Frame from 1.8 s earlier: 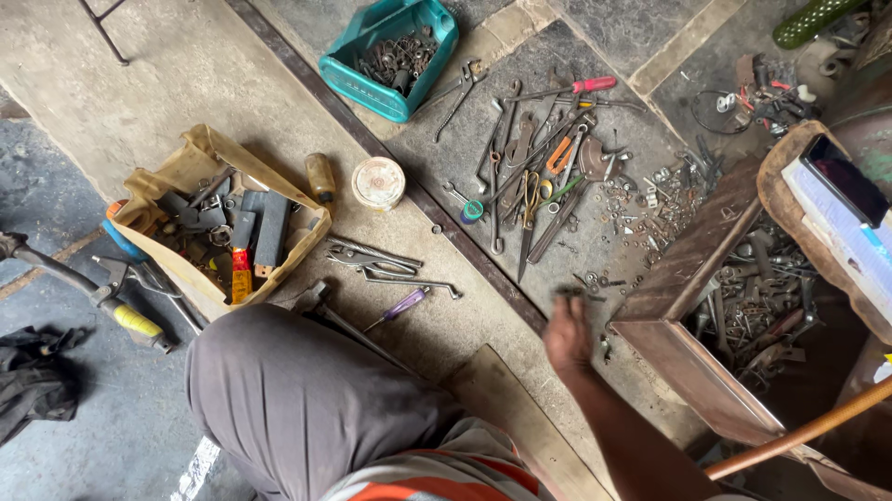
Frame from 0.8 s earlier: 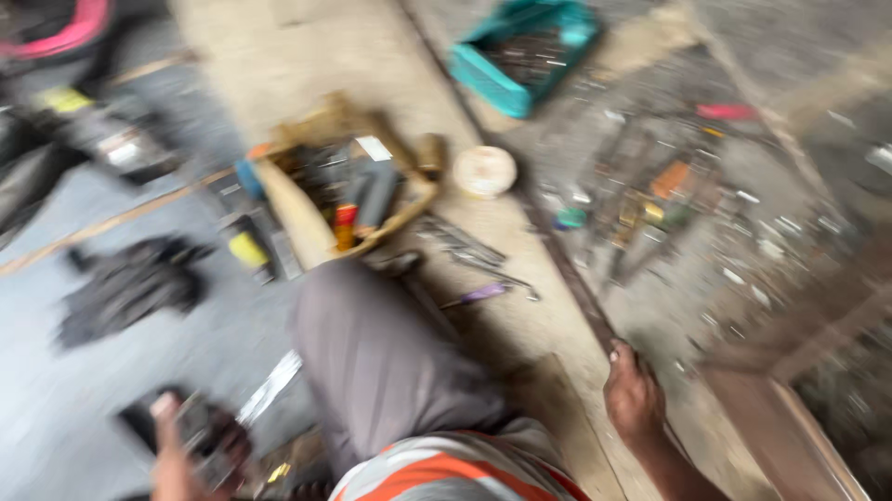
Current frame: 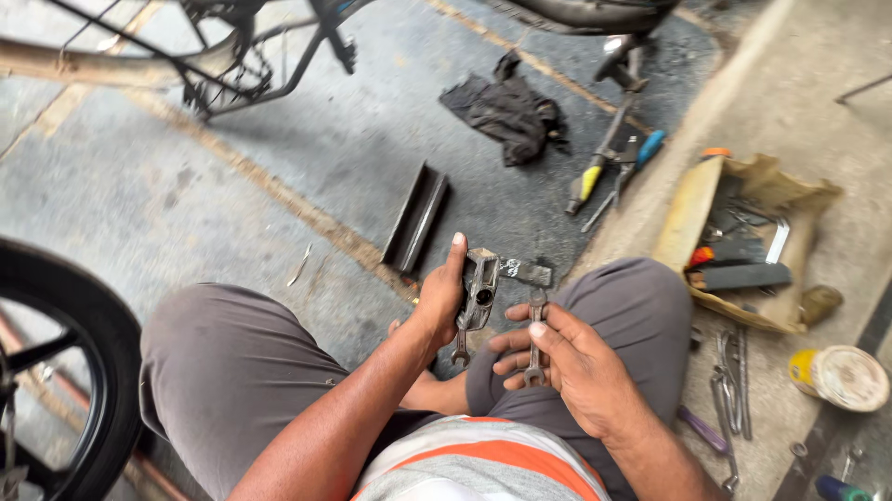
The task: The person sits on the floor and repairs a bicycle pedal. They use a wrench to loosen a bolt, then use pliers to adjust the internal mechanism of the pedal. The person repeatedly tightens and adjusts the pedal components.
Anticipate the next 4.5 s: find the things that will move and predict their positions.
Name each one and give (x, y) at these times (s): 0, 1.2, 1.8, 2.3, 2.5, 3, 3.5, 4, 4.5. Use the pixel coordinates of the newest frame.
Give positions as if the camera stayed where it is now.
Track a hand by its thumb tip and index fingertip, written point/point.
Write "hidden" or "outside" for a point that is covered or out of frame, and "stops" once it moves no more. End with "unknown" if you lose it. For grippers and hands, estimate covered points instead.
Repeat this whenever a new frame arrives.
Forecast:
gray bicycle pedal: (479, 289) (454, 273) (463, 277) (481, 292) (484, 289) (481, 302) (489, 308) (487, 290) (485, 289)
small open-end wrench: (537, 338) (476, 309) (478, 305) (508, 280) hidden hidden hidden (500, 315) (500, 311)
dark open-end wrench: (461, 344) (451, 328) (458, 341) (464, 352) (462, 352) (453, 366) (462, 372) (441, 359) hidden
left hand: (457, 239)/(486, 270) (410, 230)/(453, 263) (423, 233)/(450, 274) (454, 245)/(495, 269) (455, 249)/(497, 273) (470, 267)/(501, 276) (481, 290)/(499, 280) (467, 265)/(479, 257) (455, 262)/(462, 253)
right hand: (537, 329)/(512, 319) (480, 322)/(481, 303) (480, 314)/(472, 316) (476, 329)/(494, 252) (470, 326)/(487, 250) (458, 333)/(476, 255) (464, 338)/(483, 262) (508, 326)/(512, 312) (502, 319)/(511, 307)

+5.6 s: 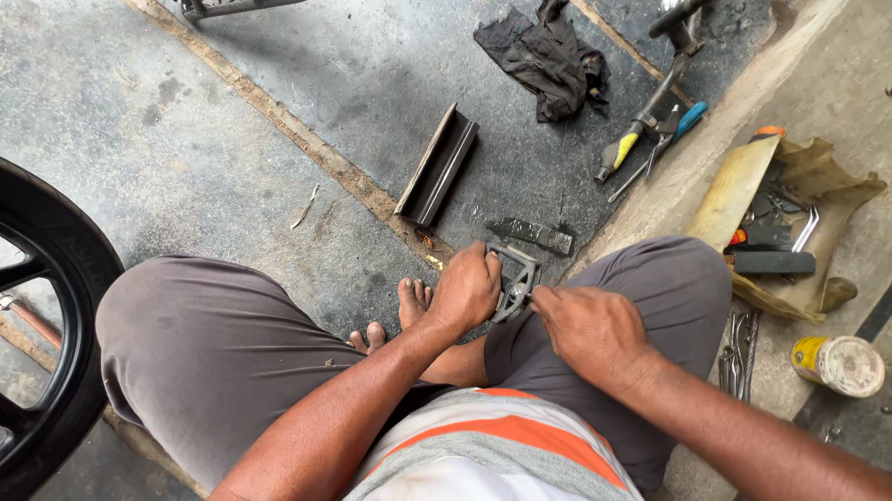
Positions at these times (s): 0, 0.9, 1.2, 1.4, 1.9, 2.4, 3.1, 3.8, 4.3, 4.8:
gray bicycle pedal: (513, 283) (513, 300) (518, 314) (517, 348) (538, 335) (539, 338) (533, 375) (545, 337) (536, 336) (532, 349)
small open-end wrench: (531, 299) hidden hidden hidden (562, 337) (557, 346) (563, 347) (569, 347) (558, 346) hidden
dark open-end wrench: hidden (448, 354) (450, 360) (452, 365) (456, 379) hidden hidden hidden hidden hidden
left hand: (490, 254)/(482, 263) (503, 273)/(504, 283) (516, 294)/(515, 314) (532, 314)/(530, 319) (534, 304)/(533, 316) (527, 302)/(521, 308) (533, 346)/(523, 351) (534, 303)/(531, 304) (521, 304)/(514, 310) (520, 317)/(511, 320)
right hand: (542, 311)/(550, 310) (546, 310)/(552, 303) (546, 328)/(554, 313) (550, 368)/(561, 356) (566, 349)/(580, 348) (566, 357)/(578, 357) (577, 388)/(581, 379) (575, 356)/(590, 365) (568, 353)/(578, 359) (577, 370)/(575, 364)

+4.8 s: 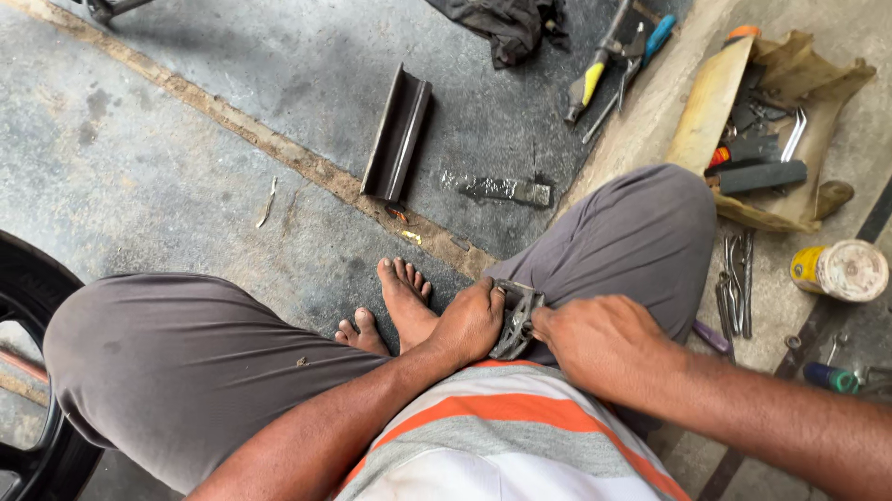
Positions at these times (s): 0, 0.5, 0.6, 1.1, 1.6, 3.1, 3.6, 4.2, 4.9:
gray bicycle pedal: (514, 320) (513, 323) (512, 326) (508, 295) (499, 270) (511, 288) (515, 308) (513, 339) (508, 347)
small open-end wrench: hidden hidden hidden hidden (519, 291) (524, 296) (528, 309) hidden hidden
dark open-end wrench: hidden hidden hidden hidden (468, 336) (452, 352) hidden hidden hidden
left hand: (498, 291)/(491, 295) (497, 296)/(492, 301) (498, 297)/(493, 303) (489, 266)/(494, 272) (484, 236)/(491, 226) (502, 256)/(505, 269) (502, 284)/(504, 291) (497, 328)/(491, 330) (496, 324)/(487, 332)
right hand: (552, 339)/(552, 332) (554, 332)/(549, 323) (556, 331)/(551, 323) (554, 300)/(541, 270) (525, 308)/(539, 317) (537, 311)/(547, 302) (540, 317)/(545, 313) (538, 347)/(547, 340) (546, 355)/(550, 346)

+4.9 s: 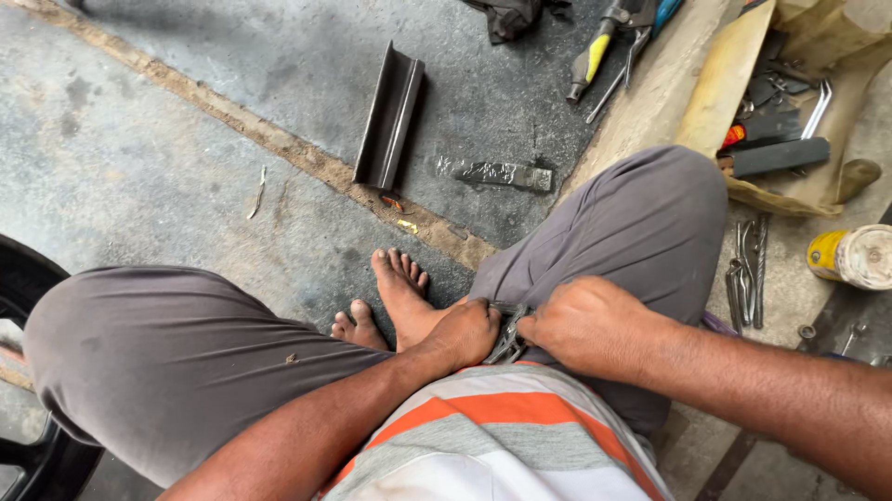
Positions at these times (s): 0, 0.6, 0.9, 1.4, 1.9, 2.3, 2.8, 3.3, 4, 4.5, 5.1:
gray bicycle pedal: (507, 333) (513, 295) (506, 233) (552, 262) (561, 266) (560, 268) (575, 259) (555, 265) (545, 279) (507, 275) (504, 283)
small open-end wrench: hidden hidden (586, 225) (606, 244) (625, 255) (620, 258) (633, 252) (614, 261) (593, 293) (591, 277) (589, 258)
dark open-end wrench: hidden hidden (457, 317) (493, 267) (472, 262) (472, 257) (499, 285) (495, 258) (489, 258) (477, 346) (464, 348)
left hand: (495, 309)/(486, 317) (490, 264)/(488, 269) (480, 202)/(477, 203) (501, 295)/(502, 242) (487, 263)/(489, 254) (495, 262)/(496, 249) (490, 294)/(476, 224) (511, 285)/(494, 229) (522, 264)/(496, 267) (499, 247)/(521, 266) (494, 245)/(501, 285)
right hand: (544, 342)/(549, 333) (557, 308)/(567, 302) (551, 239)/(564, 216) (587, 272)/(567, 255) (590, 280)/(578, 256) (589, 279)/(576, 261) (598, 273)/(591, 250) (579, 287)/(574, 260) (544, 317)/(553, 276) (477, 316)/(517, 282) (578, 276)/(576, 260)

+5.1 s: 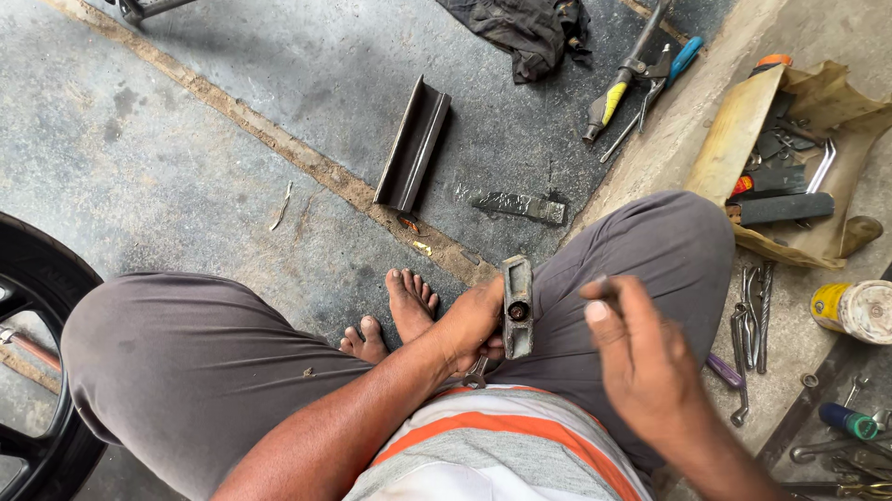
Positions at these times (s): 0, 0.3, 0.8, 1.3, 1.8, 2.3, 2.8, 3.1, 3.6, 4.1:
gray bicycle pedal: (519, 308) (520, 311) (528, 319) (542, 332) (551, 333) (536, 331) (535, 331) (534, 328) (539, 329) (541, 322)
small open-end wrench: (605, 288) (590, 315) (547, 336) (563, 342) (581, 348) (566, 344) (599, 328) (622, 316) (584, 358) (590, 354)
left hand: (510, 271)/(515, 309) (513, 279)/(512, 313) (518, 287)/(524, 320) (535, 304)/(534, 331) (534, 317)/(536, 309) (531, 303)/(513, 329) (536, 306)/(516, 327) (531, 302)/(529, 330) (536, 296)/(535, 319) (538, 291)/(541, 314)
right hand: (594, 306)/(591, 290) (597, 339)/(599, 311) (566, 348)/(570, 331) (570, 354)/(580, 342) (587, 353)/(593, 356) (574, 348)/(590, 346) (591, 346)/(600, 341) (625, 332)/(630, 323) (589, 367)/(589, 359) (592, 371)/(592, 359)

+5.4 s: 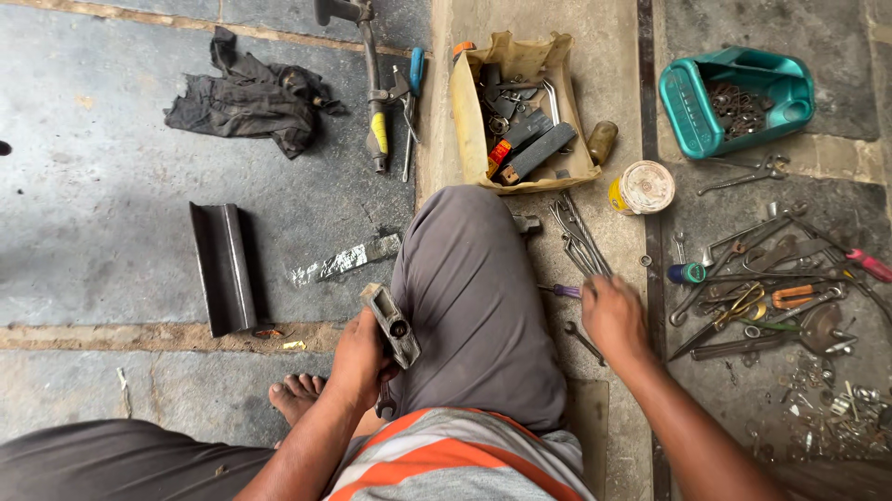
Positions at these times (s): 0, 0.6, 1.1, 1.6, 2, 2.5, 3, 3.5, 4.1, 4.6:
gray bicycle pedal: (390, 327) (415, 332) (414, 330) (417, 329) (428, 335) (434, 347) (429, 344) (443, 378) (422, 318) (424, 326)
dark open-end wrench: (385, 395) (398, 408) (400, 406) (406, 406) (408, 409) (388, 418) (394, 412) hidden hidden hidden
long offset ring spanner: (580, 259) (576, 244) (461, 368) (461, 376) (462, 382) (478, 372) (497, 342) (478, 312) (452, 354) (482, 405)
left hand: (373, 304)/(390, 326) (396, 312)/(410, 335) (392, 309)/(411, 328) (390, 307)/(411, 323) (404, 310)/(424, 330) (419, 316)/(434, 346) (418, 314)/(429, 350) (438, 340)/(435, 351) (395, 295)/(420, 313) (403, 302)/(427, 323)
right hand: (585, 291)/(591, 288) (588, 249)/(589, 240) (458, 371)/(464, 373) (456, 374)/(458, 378) (450, 380)/(465, 395) (446, 376)/(454, 364) (444, 369)/(455, 351) (454, 403)/(458, 384) (442, 352)/(466, 378) (424, 372)/(457, 399)

